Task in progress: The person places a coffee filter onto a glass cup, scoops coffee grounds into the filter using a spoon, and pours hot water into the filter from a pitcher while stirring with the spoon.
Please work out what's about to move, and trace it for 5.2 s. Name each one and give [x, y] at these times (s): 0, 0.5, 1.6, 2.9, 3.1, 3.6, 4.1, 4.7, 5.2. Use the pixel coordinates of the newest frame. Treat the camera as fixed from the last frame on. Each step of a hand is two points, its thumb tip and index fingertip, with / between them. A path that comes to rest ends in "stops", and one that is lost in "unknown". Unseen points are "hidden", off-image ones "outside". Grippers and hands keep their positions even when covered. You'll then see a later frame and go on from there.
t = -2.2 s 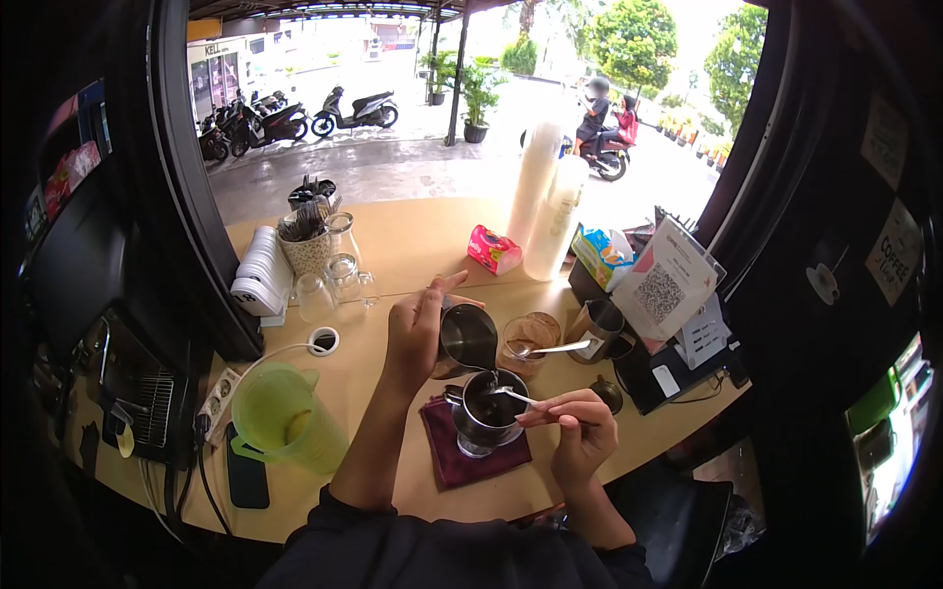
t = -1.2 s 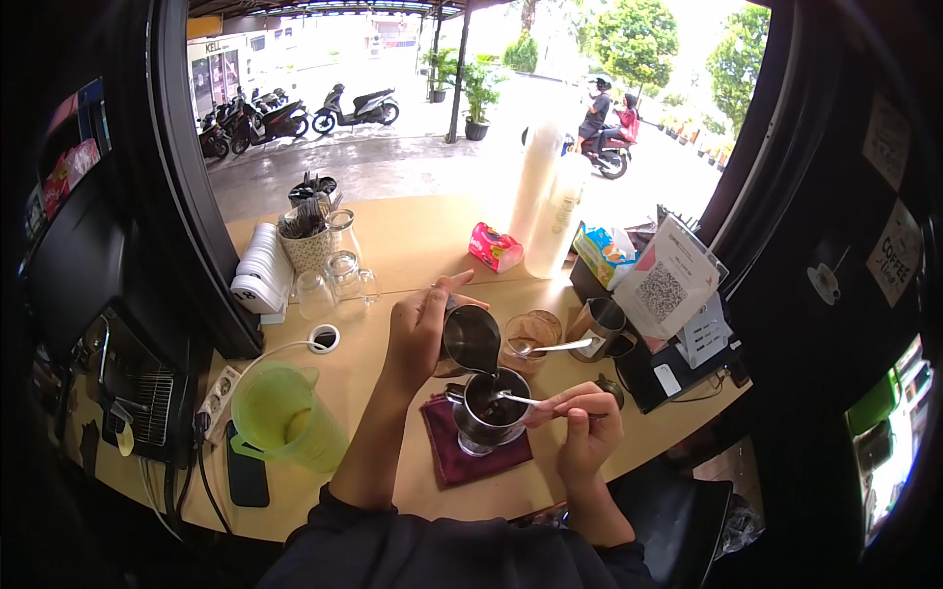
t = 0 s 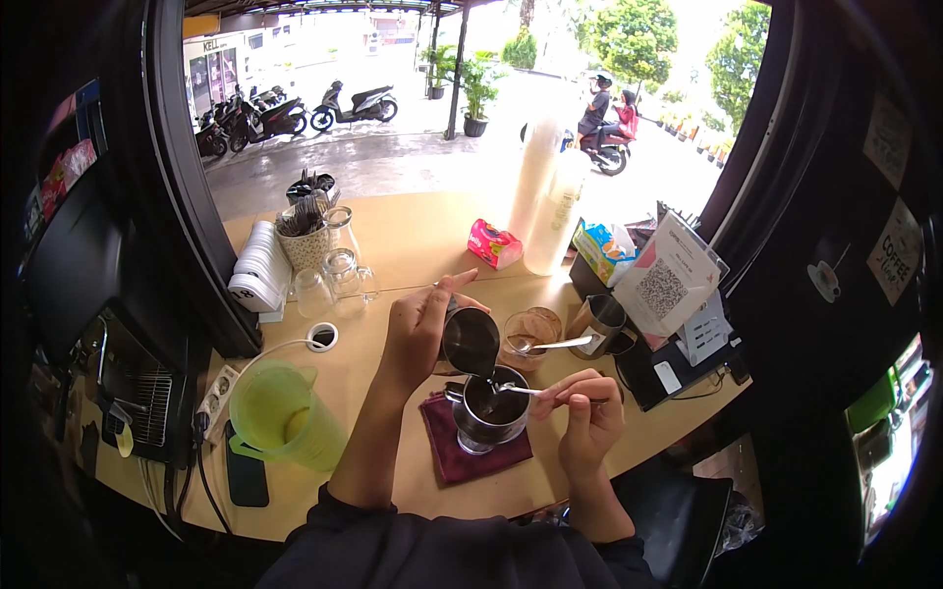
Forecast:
stainless steel pitcher: [467, 340] [464, 338] [463, 338] [465, 340] [466, 340] [469, 342] [465, 338] [450, 329] [446, 326]
left hand: [443, 278]/[467, 280] [438, 278]/[460, 277] [436, 278]/[460, 276] [439, 279]/[463, 279] [439, 280]/[463, 279] [444, 282]/[469, 285] [440, 277]/[464, 280] [416, 267]/[444, 268] [411, 264]/[440, 264]

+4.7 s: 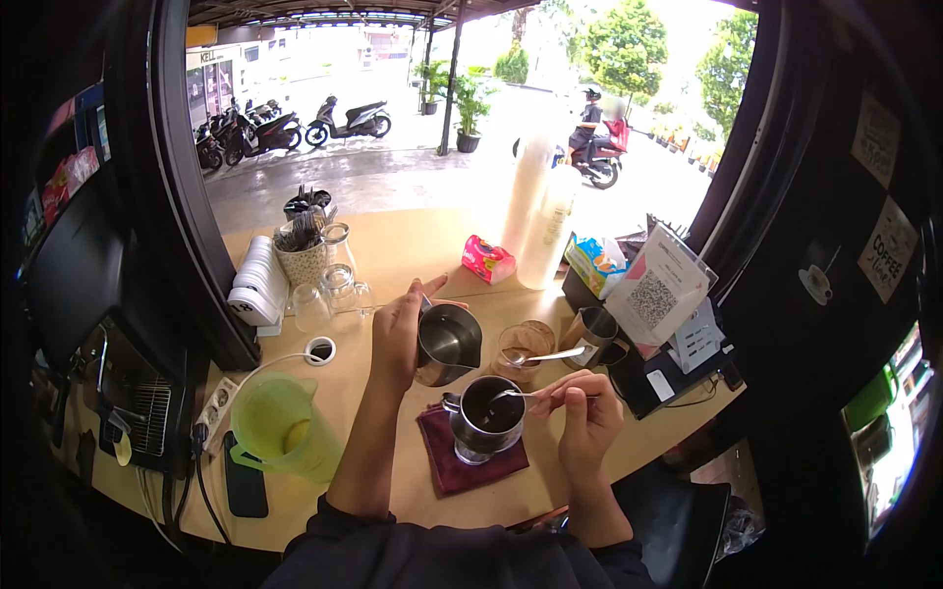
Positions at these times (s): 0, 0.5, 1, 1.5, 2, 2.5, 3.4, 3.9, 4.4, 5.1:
stainless steel pitcher: [446, 342] [442, 339] [442, 339] [441, 339] [444, 340] [442, 339] [445, 342] [446, 342] [444, 342] [464, 350]
left hand: [413, 282]/[440, 283] [409, 279]/[436, 279] [409, 279]/[437, 278] [409, 278]/[434, 278] [412, 278]/[437, 279] [409, 279]/[433, 277] [414, 279]/[440, 280] [415, 281]/[439, 282] [415, 280]/[439, 280] [435, 293]/[462, 291]
right hand: [569, 388]/[557, 394] [562, 391]/[552, 394] [551, 387]/[544, 393] [547, 383]/[539, 387] [545, 383]/[537, 388] [542, 381]/[536, 386] [547, 382]/[541, 389] [543, 387]/[540, 389] [536, 387]/[536, 387] [537, 393]/[541, 391]

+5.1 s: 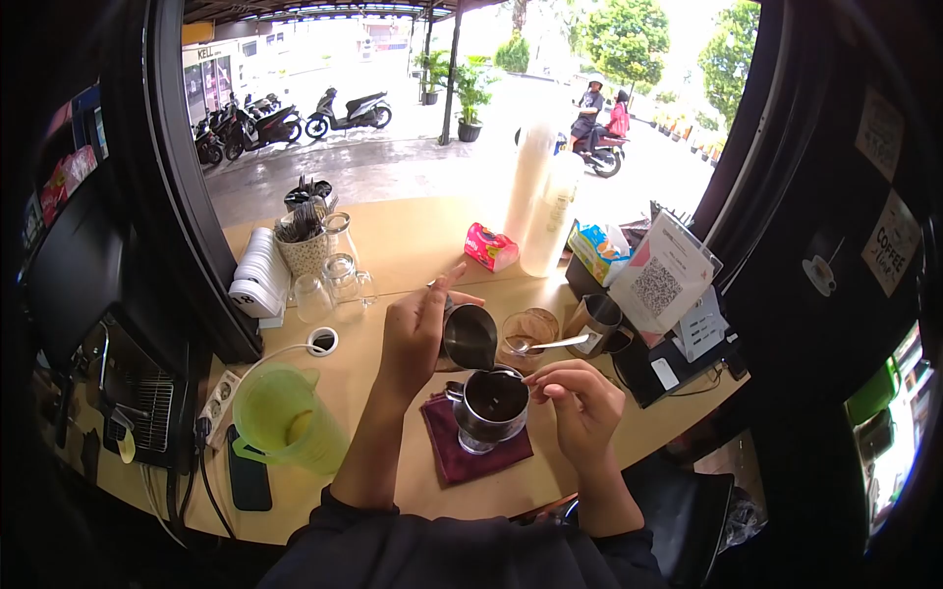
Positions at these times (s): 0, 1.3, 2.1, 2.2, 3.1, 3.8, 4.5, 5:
stainless steel pitcher: [467, 337] [467, 337] hidden hidden [451, 330] [445, 343] stops
long metal stirring spoon: [528, 380] [528, 384] [516, 383] [522, 390] [527, 380] [538, 381] [548, 381] [552, 380]
right hand: [541, 381]/[545, 379] [563, 378]/[553, 384] [562, 378]/[551, 384] [562, 379]/[551, 385] [581, 371]/[564, 376] unknown

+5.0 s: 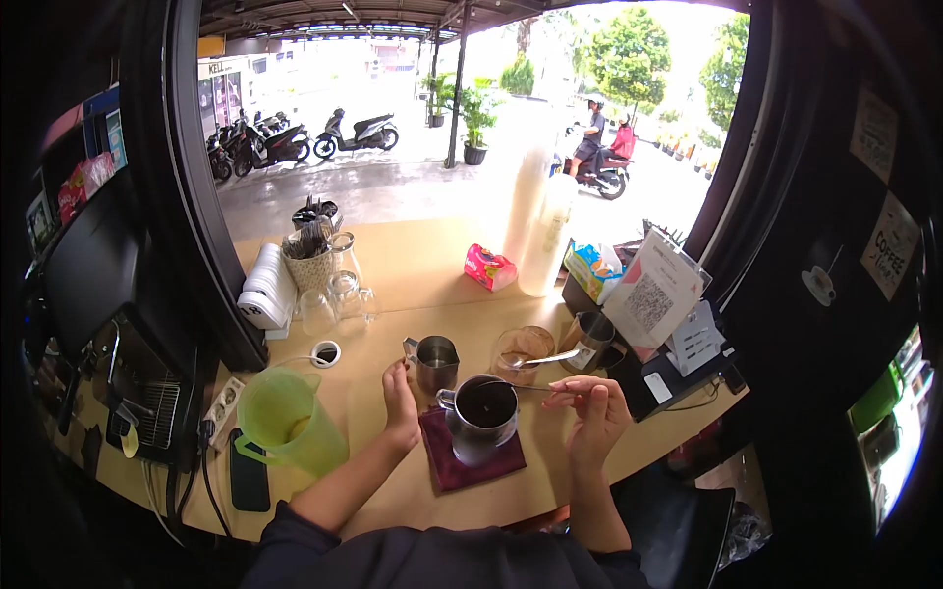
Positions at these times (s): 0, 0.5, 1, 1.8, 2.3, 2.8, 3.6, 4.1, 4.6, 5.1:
long metal stirring spoon: [536, 387] [538, 392] [537, 391] [532, 394] [528, 398] [527, 400] [515, 399] [526, 397] [525, 406] [526, 408]
left hand: [399, 363]/[411, 357] [485, 445]/[475, 355] [488, 440]/[482, 358] [485, 438]/[484, 370] [485, 436]/[485, 372] [485, 440]/[484, 369] [480, 441]/[482, 371] [402, 357]/[393, 348] [440, 377]/[416, 352] [461, 373]/[412, 343]
right hand: [601, 386]/[574, 382] [605, 389]/[576, 384] [602, 390]/[574, 385] [597, 394]/[571, 388] [592, 398]/[566, 393] [577, 393]/[556, 392] [566, 402]/[544, 399] [591, 405]/[563, 401] [593, 414]/[564, 411] [594, 415]/[565, 411]

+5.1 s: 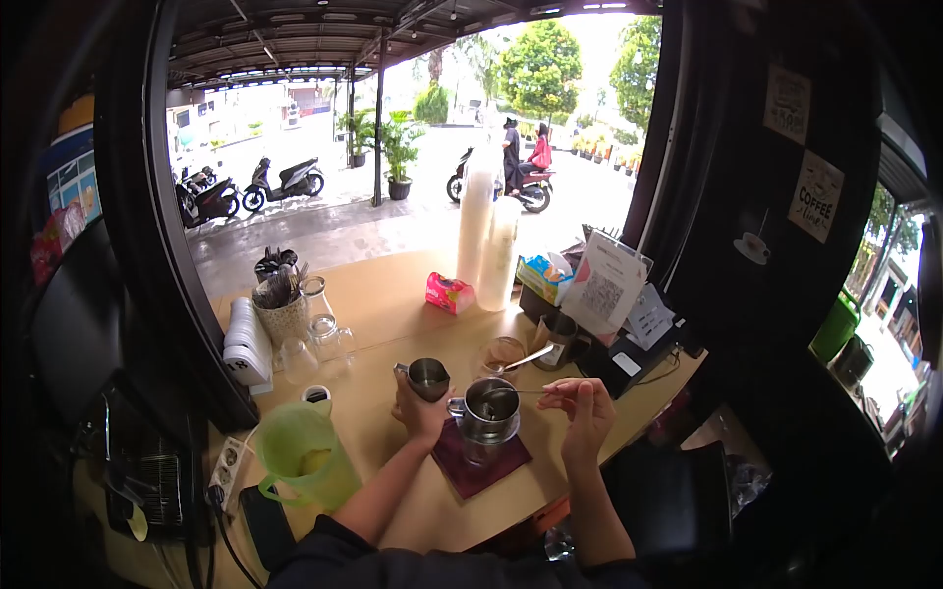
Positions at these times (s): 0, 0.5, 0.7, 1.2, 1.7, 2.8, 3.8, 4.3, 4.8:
stainless steel pitcher: [427, 381] [434, 370] [433, 364] [435, 366] [434, 361] [437, 367] [437, 370] [443, 361] [458, 359]
left hand: [451, 390]/[401, 371] [458, 386]/[413, 354] [458, 385]/[409, 346] [460, 384]/[418, 350] [461, 380]/[426, 346] [441, 365]/[430, 348] [419, 354]/[429, 340] [416, 340]/[431, 327] [442, 345]/[446, 322]

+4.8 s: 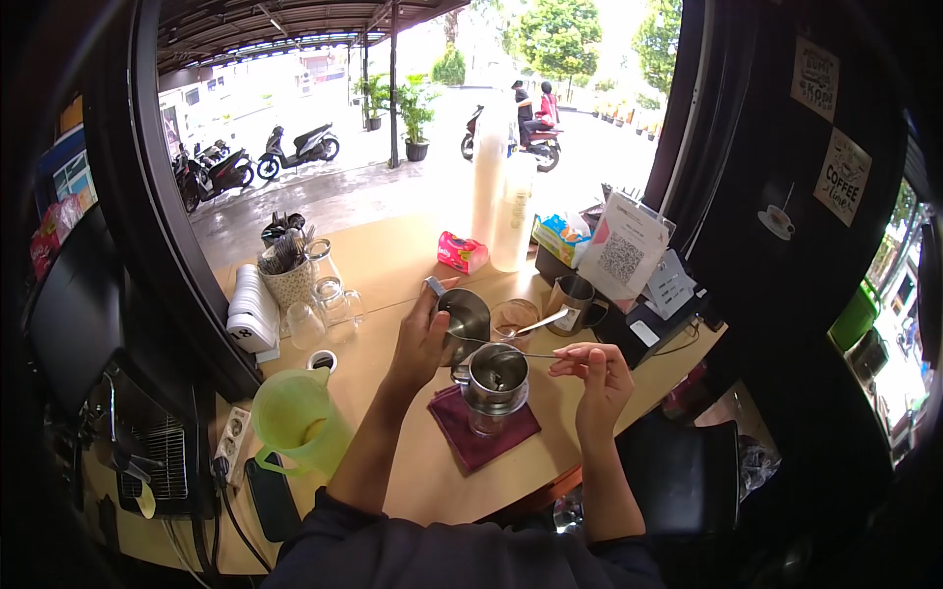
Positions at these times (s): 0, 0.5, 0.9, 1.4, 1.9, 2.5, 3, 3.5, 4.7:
stainless steel pitcher: [461, 324] [470, 323] [470, 324] [468, 326] [467, 325] [467, 325] [467, 325] [443, 324] [438, 348]
left hand: [444, 308]/[450, 284] [463, 315]/[457, 283] [465, 317]/[459, 284] [468, 323]/[460, 284] [469, 322]/[459, 283] [468, 322]/[458, 283] [469, 325]/[460, 285] [422, 303]/[436, 288] [409, 327]/[423, 321]
right hand: [599, 348]/[576, 351] [582, 354]/[562, 357] [577, 354]/[558, 357] [573, 351]/[555, 356] [571, 353]/[553, 358] [578, 352]/[559, 357] [575, 354]/[557, 359] [592, 351]/[569, 353] [576, 357]/[558, 361]

